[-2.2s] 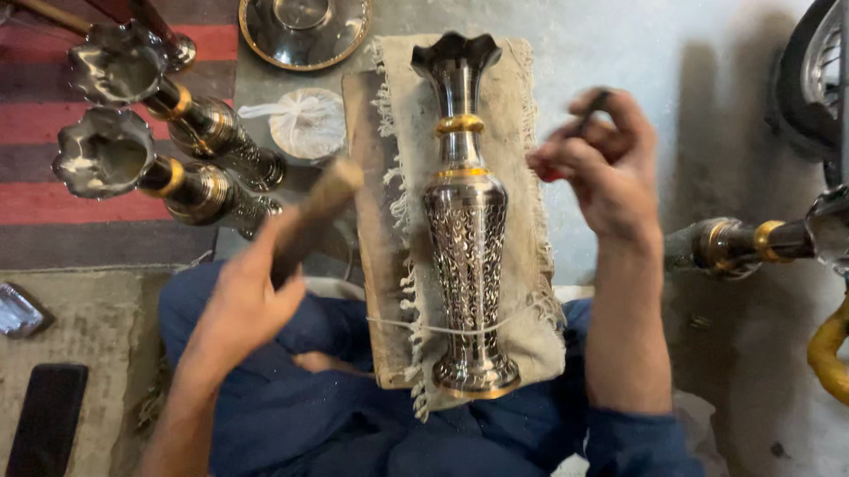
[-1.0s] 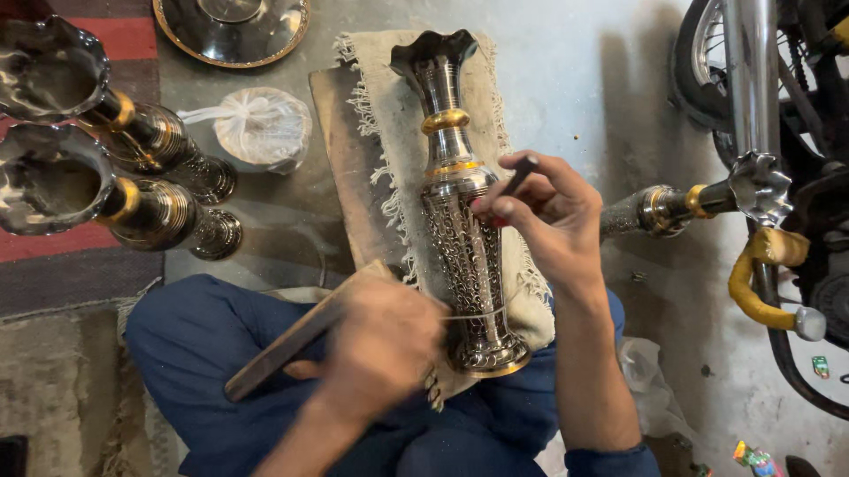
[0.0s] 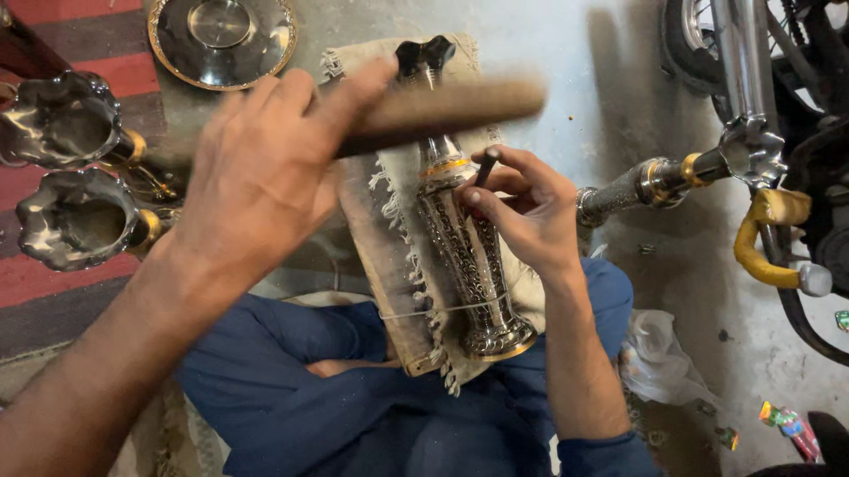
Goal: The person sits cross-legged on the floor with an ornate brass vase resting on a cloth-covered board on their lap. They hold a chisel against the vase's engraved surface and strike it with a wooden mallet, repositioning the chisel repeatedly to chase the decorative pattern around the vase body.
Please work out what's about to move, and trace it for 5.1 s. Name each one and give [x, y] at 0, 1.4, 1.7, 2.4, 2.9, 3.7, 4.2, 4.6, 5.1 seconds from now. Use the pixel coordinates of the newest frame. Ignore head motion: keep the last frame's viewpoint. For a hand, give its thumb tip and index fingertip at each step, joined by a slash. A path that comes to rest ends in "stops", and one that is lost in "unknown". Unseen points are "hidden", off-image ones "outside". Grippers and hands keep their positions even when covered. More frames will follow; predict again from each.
wooden mallet stick: [352, 126] [360, 126] [342, 134] [351, 127] [359, 111] [340, 187] [317, 166] [327, 161] [324, 157]
small metal chisel: [482, 176] [480, 173] [482, 172] [482, 170] [482, 172] [473, 167] stops
left hand: [345, 160]/[380, 76] [327, 173]/[370, 88] [335, 159]/[372, 78] [345, 159]/[379, 75] [334, 157]/[381, 70] [358, 226]/[341, 183] [314, 182]/[336, 109] [330, 205]/[325, 117] [319, 183]/[341, 94]
right hand: [475, 194]/[482, 154] [472, 189]/[483, 148] [473, 189]/[482, 147] [473, 189]/[479, 148] [472, 190]/[478, 151] [471, 184]/[469, 139] stops

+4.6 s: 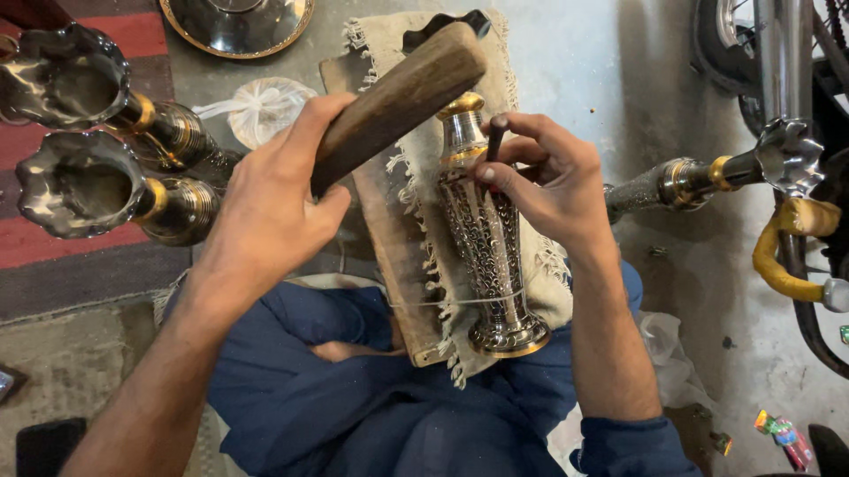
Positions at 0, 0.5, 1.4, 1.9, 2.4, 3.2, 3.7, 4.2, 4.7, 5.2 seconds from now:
wooden mallet stick: [348, 139] [345, 135] [350, 120] [351, 99] [319, 175] [208, 392] [50, 457] [126, 290] [180, 319] [194, 360]
small metal chisel: [492, 151] [488, 155] [486, 150] [484, 151] [541, 128] [559, 149] hidden hidden hidden hidden
left hand: [346, 186]/[347, 91] [336, 162]/[367, 68] [345, 152]/[369, 67] [336, 166]/[363, 77] [310, 224]/[314, 151] [242, 393]/[216, 370] [0, 373]/[46, 390] [91, 301]/[75, 331] [190, 376]/[165, 401] [219, 396]/[186, 419]
right hand: [489, 168]/[493, 123] [486, 169]/[491, 119] [482, 169]/[486, 122] [481, 172]/[486, 120] [526, 150]/[533, 116] [532, 124]/[532, 154] [505, 153]/[495, 183] [512, 151]/[485, 172] [507, 158]/[485, 175] [497, 153]/[487, 156]

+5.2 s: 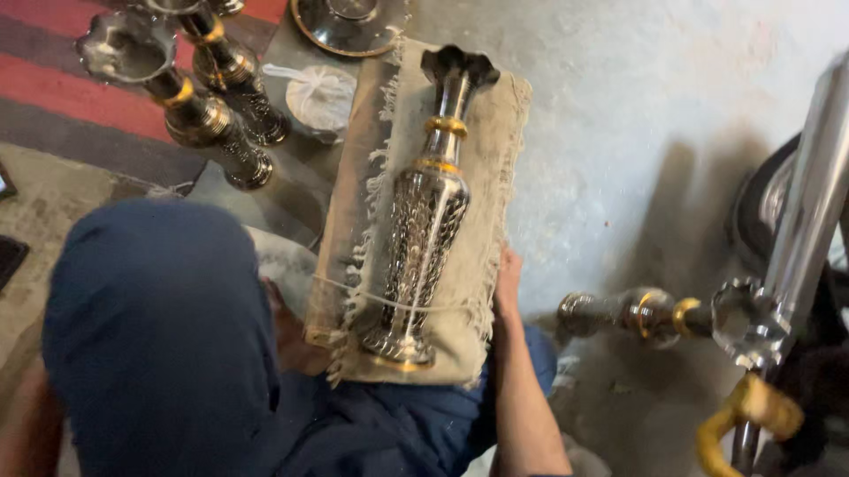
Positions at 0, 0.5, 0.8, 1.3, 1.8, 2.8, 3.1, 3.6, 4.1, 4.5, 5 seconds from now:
wooden mallet stick: [144, 259] [131, 300] [123, 326] [275, 294] [273, 286] [287, 219] [320, 153] [323, 144] [325, 105] [325, 119] [338, 102]
small metal chisel: hidden hidden [519, 254] [583, 261] [520, 198] [450, 190] [444, 191] [433, 192] [447, 186] stops
left hand: [138, 296]/[101, 303] [145, 322]/[106, 320] [157, 304]/[115, 304] [285, 314]/[287, 270] [375, 373]/[418, 359] [292, 261]/[294, 228] [304, 191]/[324, 129] [300, 175]/[342, 95] [302, 156]/[334, 60] [308, 156]/[359, 71] [317, 148]/[365, 66]
right hand: [496, 218]/[489, 219] [480, 226]/[479, 206] [504, 225]/[506, 222] [572, 257]/[588, 245] [502, 211]/[519, 184] [443, 208]/[454, 165] [441, 209]/[447, 167] [433, 209]/[438, 166] [439, 205]/[461, 162] stops

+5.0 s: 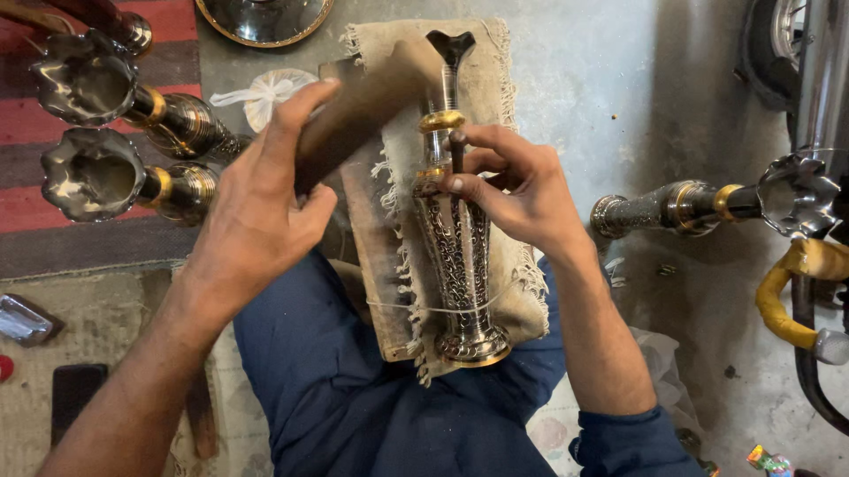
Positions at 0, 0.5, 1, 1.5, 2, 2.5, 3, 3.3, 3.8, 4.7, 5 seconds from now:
wooden mallet stick: [325, 139] [314, 154] [330, 144] [303, 123] [327, 267] [326, 305] [332, 303] [332, 303] [334, 262] [340, 135] [306, 138]
small metal chisel: [458, 162] [455, 164] [455, 164] [455, 164] [499, 179] [545, 195] [593, 211] [502, 163] [491, 161] stops
left hand: [322, 188]/[339, 96] [316, 187]/[336, 92] [311, 180]/[331, 88] [311, 174]/[325, 87] [337, 294]/[332, 251] [412, 293]/[417, 271] [517, 355]/[527, 346] [476, 345]/[477, 327] [349, 289]/[341, 251] [327, 167]/[370, 70] [314, 153]/[370, 74]
right hand: [459, 183]/[462, 132] [456, 182]/[457, 138] [455, 184]/[452, 137] [455, 185]/[452, 140] [562, 382]/[577, 365] outside [574, 223]/[593, 189] [487, 182]/[500, 138] [481, 177]/[497, 133] [477, 172]/[499, 131] [473, 175]/[494, 132]

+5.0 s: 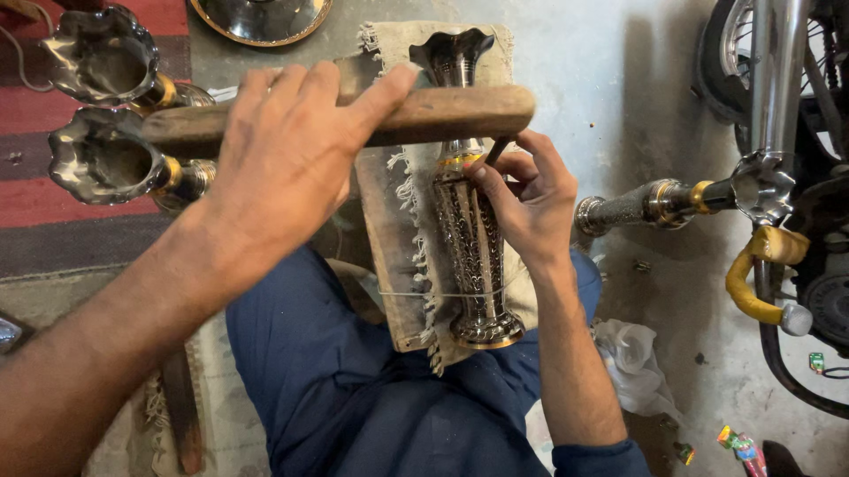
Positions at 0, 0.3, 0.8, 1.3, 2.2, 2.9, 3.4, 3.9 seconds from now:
wooden mallet stick: [345, 121] [376, 113] [345, 117] [380, 100] [375, 86] [351, 215] [353, 136] [352, 157]
small metal chisel: [494, 154] [495, 152] [491, 154] [489, 151] [485, 150] [478, 158] [475, 152] [473, 159]
left hand: [337, 142]/[400, 65] [334, 137]/[396, 62] [336, 135]/[395, 58] [346, 147]/[387, 54] [342, 140]/[389, 47] [387, 248]/[368, 198] [343, 192]/[335, 95] [333, 183]/[367, 104]
right hand: [479, 170]/[500, 129] [480, 171]/[497, 127] [478, 169]/[493, 132] [479, 170]/[491, 131] [476, 168]/[491, 127] [477, 177]/[476, 129] stops

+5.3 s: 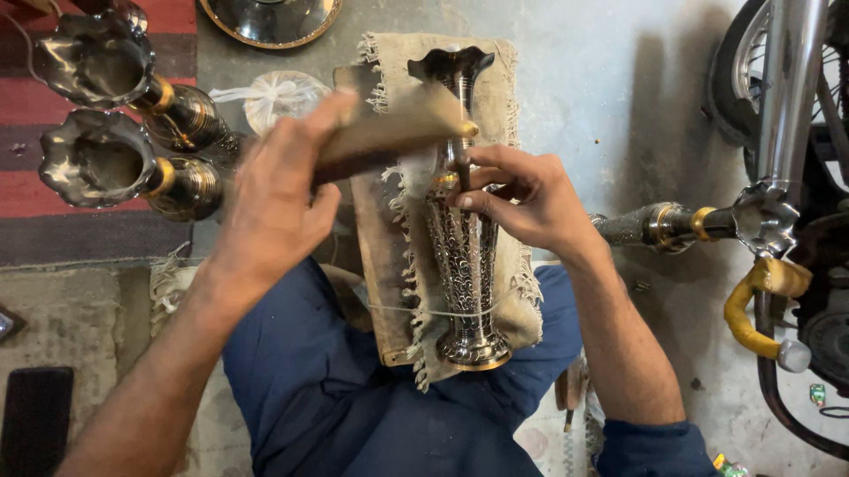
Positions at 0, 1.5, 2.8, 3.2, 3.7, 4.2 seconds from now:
wooden mallet stick: [352, 150] [309, 226] [319, 183] [308, 174] [331, 186] [329, 176]
small metal chisel: [463, 179] [455, 175] [445, 175] [444, 178] stops
left hand: [336, 184]/[345, 98] [360, 255]/[330, 201] [324, 218]/[296, 136] [318, 209]/[283, 129] [307, 217]/[330, 146] [321, 207]/[323, 130]
right hand: [466, 199]/[462, 156] [464, 197]/[452, 154] [452, 196]/[437, 150] [453, 200]/[434, 154] [454, 201]/[432, 159] [458, 198]/[438, 167]

